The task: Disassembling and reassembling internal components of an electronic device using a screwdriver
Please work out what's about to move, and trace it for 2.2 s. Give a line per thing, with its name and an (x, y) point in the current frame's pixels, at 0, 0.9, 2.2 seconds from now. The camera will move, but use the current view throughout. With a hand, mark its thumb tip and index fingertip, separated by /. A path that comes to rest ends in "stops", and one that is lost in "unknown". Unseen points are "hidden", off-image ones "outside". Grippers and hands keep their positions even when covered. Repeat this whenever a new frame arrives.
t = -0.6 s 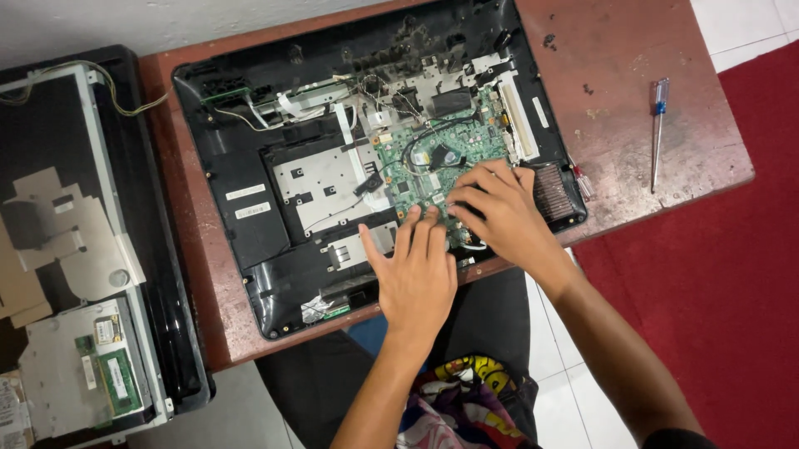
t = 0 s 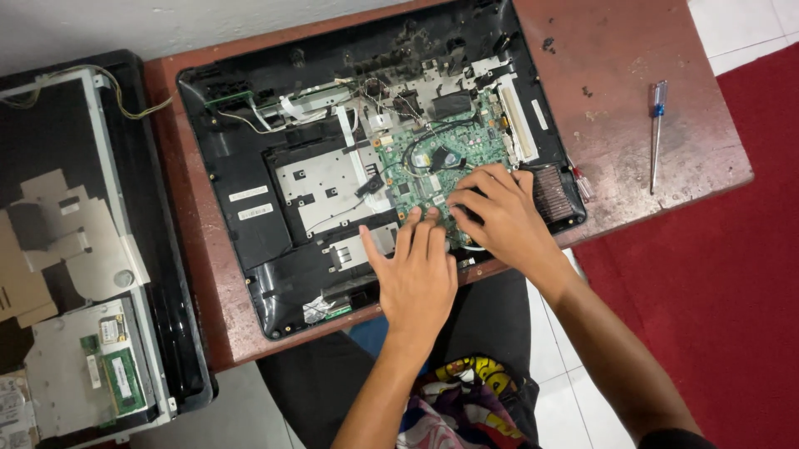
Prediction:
right hand: (453, 207)/(451, 205) (458, 215)/(454, 202) (487, 205)/(488, 199)

